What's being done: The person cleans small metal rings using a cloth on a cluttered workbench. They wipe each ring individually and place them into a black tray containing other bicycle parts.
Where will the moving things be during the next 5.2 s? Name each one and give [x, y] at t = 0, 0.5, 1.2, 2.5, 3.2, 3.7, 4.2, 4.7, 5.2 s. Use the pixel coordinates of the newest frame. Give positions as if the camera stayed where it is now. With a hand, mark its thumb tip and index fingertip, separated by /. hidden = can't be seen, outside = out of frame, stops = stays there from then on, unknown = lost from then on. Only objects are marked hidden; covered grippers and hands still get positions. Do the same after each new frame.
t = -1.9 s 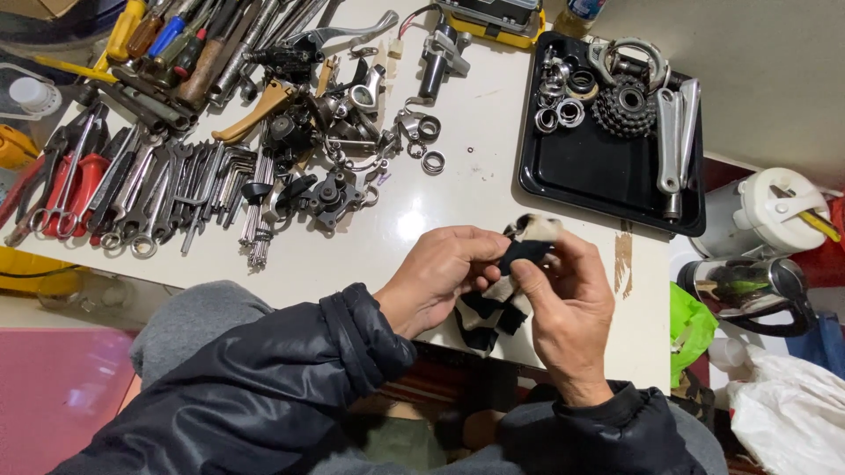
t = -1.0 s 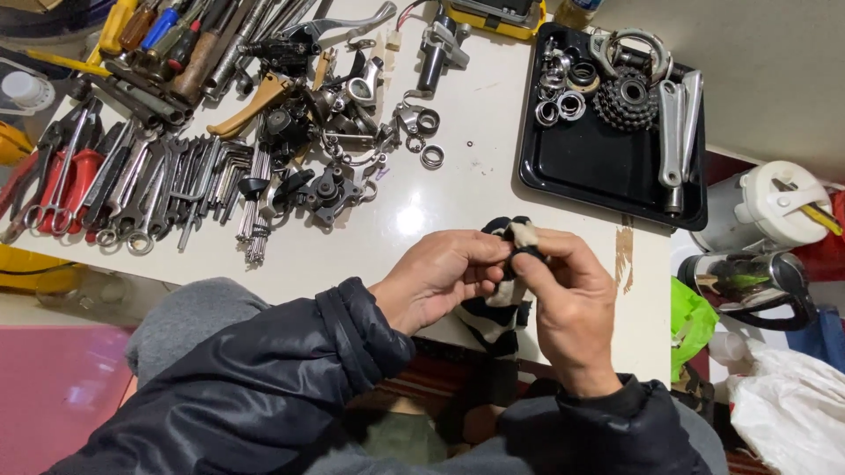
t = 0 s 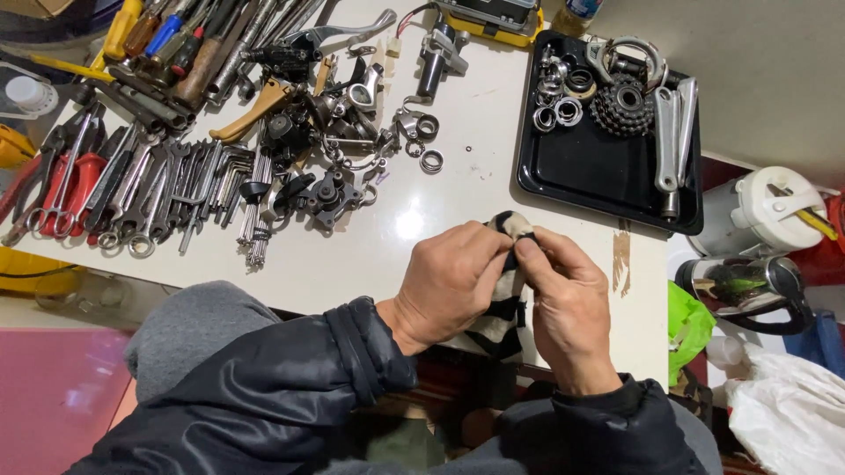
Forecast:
black and cream striped cloth: [504, 288] [504, 286] [505, 298] [506, 298] [516, 305] [502, 304] [507, 303] [506, 296] [518, 303]
thin silver metal ring: [522, 264] [514, 251] [511, 257] hidden [517, 284] [516, 264] [515, 244] [518, 260] [522, 277]
left hand: [502, 247]/[510, 247] [506, 249]/[506, 252] [505, 252]/[503, 252] [509, 255]/[511, 256] [520, 274]/[519, 273] [512, 245]/[519, 239] [506, 252]/[504, 251] [507, 262]/[505, 258] [517, 274]/[515, 264]
right hand: [522, 242]/[520, 230] [534, 252]/[526, 245] [526, 254]/[533, 245] [528, 281]/[529, 265] [554, 249]/[549, 244] [525, 265]/[538, 251] [537, 265]/[557, 247] [532, 273]/[535, 244] [562, 254]/[557, 244]

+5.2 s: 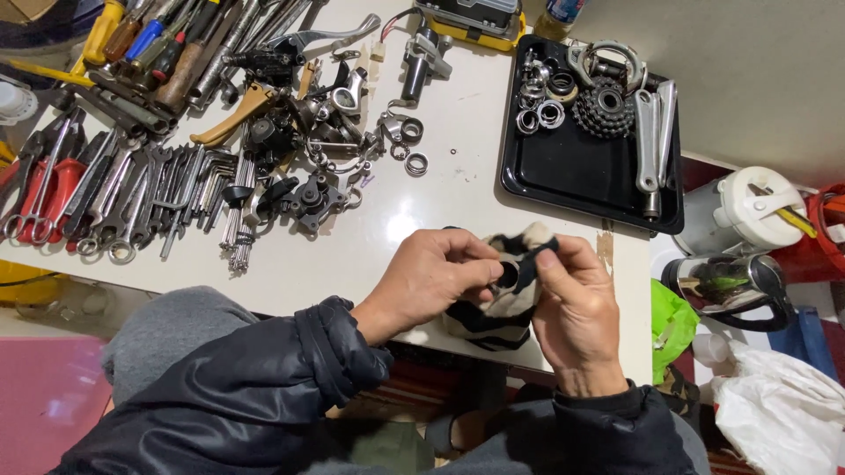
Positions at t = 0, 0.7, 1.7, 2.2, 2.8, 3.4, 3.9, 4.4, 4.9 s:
black and cream striped cloth: [502, 301] [499, 296] [496, 299] [493, 302] [491, 307] [488, 299] [488, 302] [482, 308] [492, 302]
thin silver metal ring: [506, 274] hidden [499, 252] [484, 248] [485, 252] [485, 253] [486, 257] [490, 252] [494, 247]
left hand: [501, 271]/[500, 262] [496, 259]/[501, 262] [497, 265]/[495, 259] [490, 269]/[491, 266] [482, 257]/[484, 250] [475, 260]/[477, 245] [477, 260]/[481, 246] [477, 266]/[481, 253] [482, 254]/[482, 243]
right hand: [544, 251]/[540, 242] [521, 263]/[526, 248] [523, 260]/[531, 260] [508, 261]/[514, 267] [506, 263]/[514, 258] [526, 245]/[527, 242] [509, 259]/[516, 253] [498, 261]/[499, 251] [518, 261]/[522, 252]

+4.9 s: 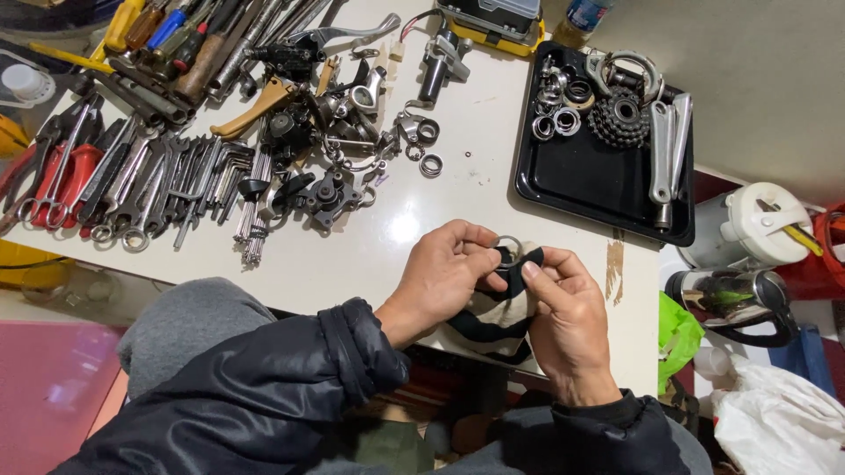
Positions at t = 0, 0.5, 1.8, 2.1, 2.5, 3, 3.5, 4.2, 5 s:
black and cream striped cloth: [502, 306] [503, 309] [500, 315] [494, 321] [500, 305] [480, 322] [479, 323] [499, 302] [487, 326]
left hand: [495, 257]/[495, 246] [509, 273]/[507, 236] [512, 269]/[520, 245] [512, 260]/[514, 267] [503, 230]/[505, 259] [509, 240]/[502, 275] [511, 264]/[511, 259] [505, 238]/[511, 244] [513, 258]/[498, 294]
right hand: [530, 266]/[534, 257] [526, 266]/[536, 256] [529, 279]/[547, 258] [525, 285]/[535, 274] [551, 268]/[566, 242] [509, 287]/[497, 262] [509, 286]/[493, 271] [564, 263]/[580, 242] [511, 281]/[509, 274]

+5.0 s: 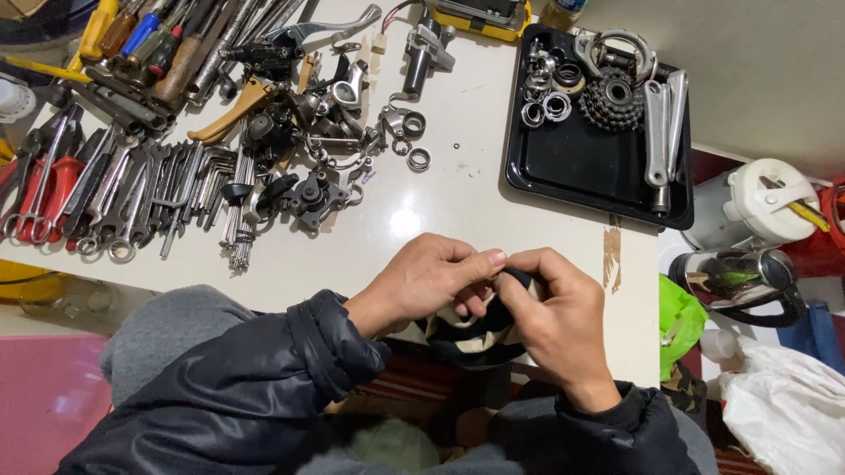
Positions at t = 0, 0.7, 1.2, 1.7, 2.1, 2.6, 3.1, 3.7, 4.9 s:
black and cream striped cloth: [481, 323] [488, 300] [477, 305] [487, 303] [504, 294] [485, 302] [489, 298] [494, 302] [493, 304]
left hand: [504, 252]/[491, 289] [485, 230]/[493, 227] [492, 236]/[499, 259] [501, 239]/[499, 275] [490, 239]/[505, 261] [493, 245]/[508, 246] [489, 248]/[505, 257] [494, 252]/[507, 261] [492, 241]/[503, 256]
right hand: [504, 276]/[501, 269] [530, 250]/[544, 231] [494, 265]/[497, 247] [505, 270]/[512, 244] [557, 245]/[566, 225] [509, 259]/[513, 245] [522, 249]/[515, 244] [522, 251]/[516, 250] [522, 262]/[527, 254]

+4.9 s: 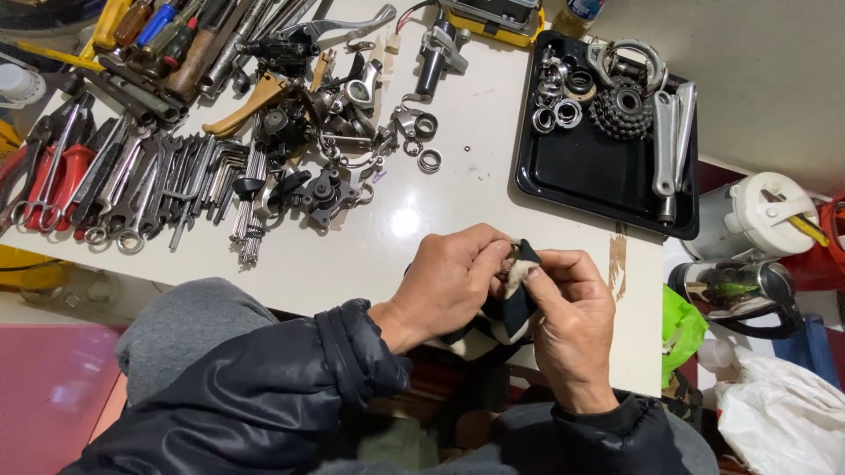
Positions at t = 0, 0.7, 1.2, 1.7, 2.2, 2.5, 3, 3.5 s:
left hand: [503, 246]/[514, 261] [508, 260]/[515, 247] [494, 254]/[503, 229] [508, 272]/[510, 263] [504, 282]/[507, 294] [503, 268]/[511, 264] [493, 253]/[492, 245] [492, 251]/[490, 231]
right hand: [532, 267]/[537, 260] [532, 264]/[539, 256] [521, 262]/[530, 253] [536, 259]/[546, 254] [522, 278]/[520, 274] [526, 271]/[532, 263] [544, 275]/[548, 237] [492, 268]/[498, 236]

